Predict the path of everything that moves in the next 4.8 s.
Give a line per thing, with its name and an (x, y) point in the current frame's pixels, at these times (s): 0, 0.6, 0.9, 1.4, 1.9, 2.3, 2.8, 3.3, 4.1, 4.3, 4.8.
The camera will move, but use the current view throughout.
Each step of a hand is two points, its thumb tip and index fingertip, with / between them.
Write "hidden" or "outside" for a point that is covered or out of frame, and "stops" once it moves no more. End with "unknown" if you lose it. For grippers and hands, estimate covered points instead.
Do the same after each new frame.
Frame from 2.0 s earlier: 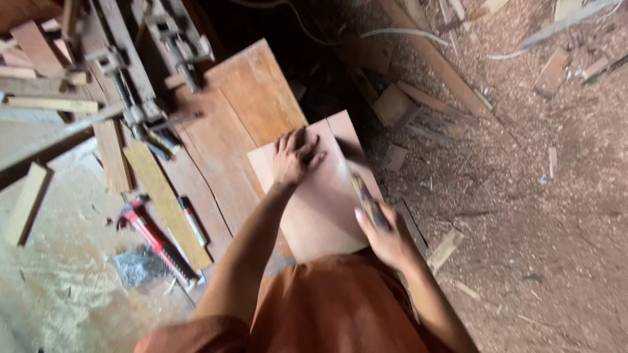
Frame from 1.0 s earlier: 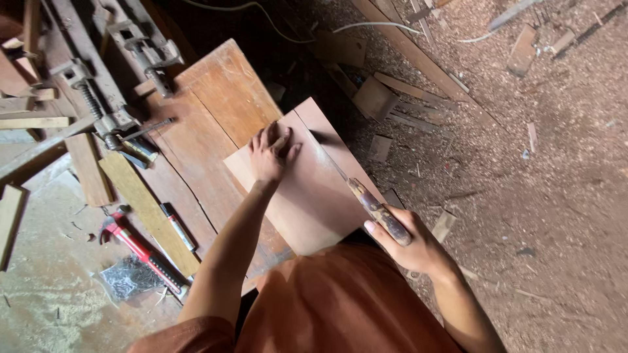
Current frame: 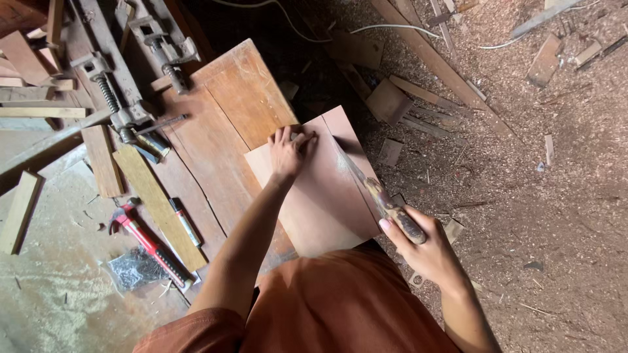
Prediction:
hand saw with wooden handle: (371, 185) (367, 191) (352, 167) (346, 160) (368, 194) (362, 191) (342, 157) (348, 160) (344, 157) (369, 199) (343, 157)
left hand: (314, 140)/(310, 135) (314, 138)/(310, 126) (319, 144)/(310, 128) (314, 141)/(306, 127) (314, 139)/(306, 127) (314, 139)/(307, 127) (312, 138)/(305, 126) (314, 135)/(307, 123) (312, 133)/(304, 122) stops
right hand: (385, 229)/(388, 237) (381, 234)/(385, 237) (357, 193)/(364, 203) (349, 185)/(356, 194) (378, 235)/(377, 214) (370, 230)/(367, 226) (340, 180)/(346, 186) (349, 187)/(356, 196) (347, 187)/(350, 191) (384, 247)/(382, 246) (345, 187)/(351, 192)

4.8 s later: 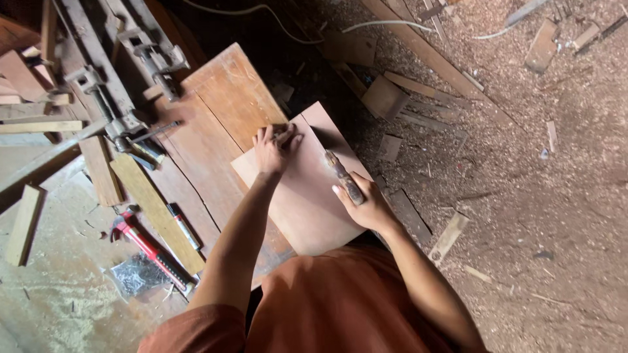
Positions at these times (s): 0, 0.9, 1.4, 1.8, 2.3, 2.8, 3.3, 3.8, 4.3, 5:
hand saw with wooden handle: (333, 161) (360, 206) (331, 160) (329, 161) (334, 165) (339, 169) stops
right hand: (336, 191)/(342, 195) (376, 254)/(380, 253) (336, 187)/(345, 194) (336, 190)/(345, 194) (342, 198)/(352, 206) (349, 202)/(358, 209) stops

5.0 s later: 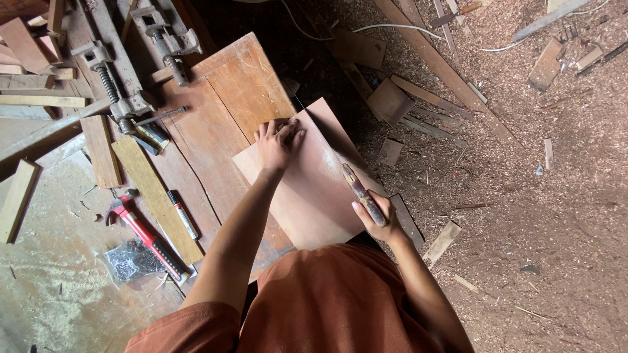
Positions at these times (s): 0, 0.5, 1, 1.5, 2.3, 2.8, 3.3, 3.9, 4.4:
hand saw with wooden handle: (347, 172) (347, 171) (348, 171) (348, 172) (329, 149) (347, 177) (363, 198) (341, 176) (338, 166)
right hand: (357, 203)/(363, 210) (357, 203)/(363, 211) (357, 203)/(362, 209) (356, 206)/(365, 216) (331, 172)/(340, 180) (350, 213)/(356, 221) (375, 246)/(378, 253) (343, 204)/(353, 210) (341, 194)/(347, 205)

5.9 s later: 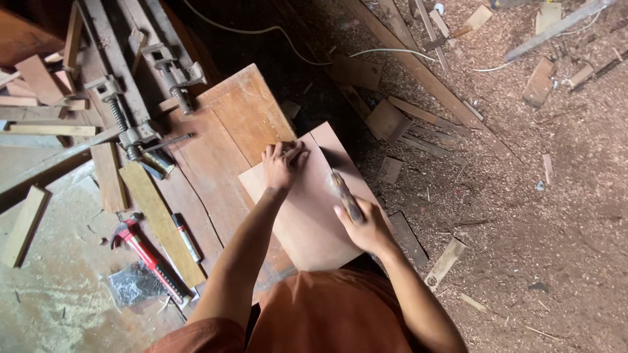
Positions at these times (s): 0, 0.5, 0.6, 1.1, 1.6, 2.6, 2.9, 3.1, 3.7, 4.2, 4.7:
hand saw with wooden handle: (339, 181) (367, 216) (349, 190) (357, 220) (345, 189) (361, 208) (361, 211) (359, 213) (346, 184) (345, 178) (348, 188)
left hand: (306, 153)/(300, 143) (306, 149)/(300, 140) (305, 149)/(300, 139) (310, 152)/(306, 144) (307, 150)/(304, 142) (330, 123)/(321, 130) stops
right hand: (338, 210)/(347, 219) (377, 258)/(375, 246) (355, 218)/(354, 210) (365, 262)/(367, 269) (349, 220)/(356, 229) (366, 249)/(374, 259) (367, 253)/(373, 262) (365, 257)/(370, 265) (351, 218)/(355, 223) (348, 211)/(355, 216) (357, 224)/(360, 231)

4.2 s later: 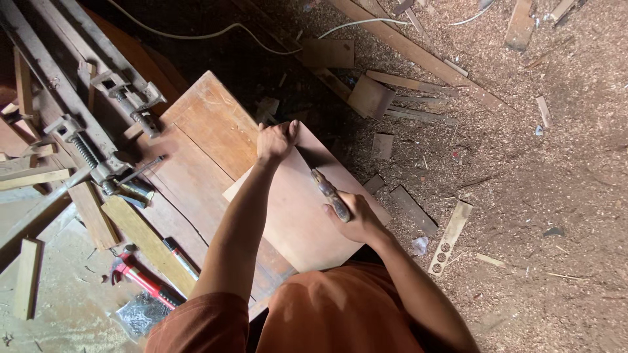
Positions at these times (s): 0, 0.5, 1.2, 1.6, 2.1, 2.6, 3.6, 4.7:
hand saw with wooden handle: (319, 177) (326, 186) (357, 215) (325, 177) (331, 189) (357, 214) (344, 202) (362, 218)
left hand: (296, 122)/(292, 135) (297, 123)/(292, 133) (297, 119)/(289, 127) (298, 118)/(291, 129) (298, 121)/(291, 132) (294, 120)/(288, 131) (289, 118)/(285, 122) (313, 179)/(294, 155)
right hand: (329, 210)/(337, 214) (343, 220)/(348, 226) (377, 260)/(376, 261) (340, 208)/(344, 213) (347, 224)/(351, 227) (377, 256)/(383, 263) (359, 239)/(365, 244) (383, 261)/(389, 268)

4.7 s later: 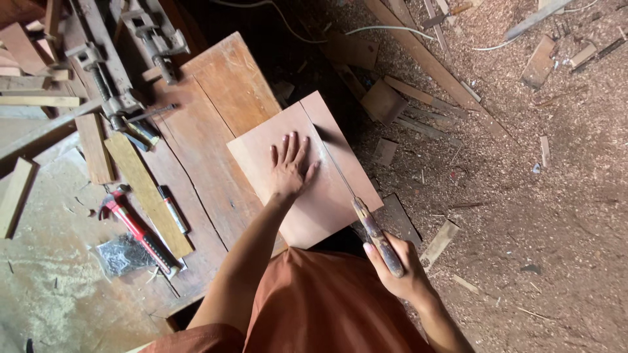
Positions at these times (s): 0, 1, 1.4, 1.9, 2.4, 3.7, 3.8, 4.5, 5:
hand saw with wooden handle: (358, 205) (349, 173) (340, 163) (339, 153) (328, 154) (333, 169) (329, 159) (333, 169) (340, 181)
left hand: (316, 162)/(304, 134) (318, 162)/(309, 136) (313, 171)/(292, 147) (315, 172)/(296, 148) (315, 170)/(295, 144) (301, 191)/(293, 127) (300, 190)/(292, 126) (301, 191)/(289, 126) (301, 190)/(285, 125)
right hand: (369, 247)/(373, 255) (351, 205)/(358, 212) (345, 203)/(354, 206) (344, 180)/(354, 192) (330, 184)/(338, 193) (339, 201)/(348, 213) (334, 188)/(341, 199) (342, 198)/(349, 207) (349, 220)/(357, 229)

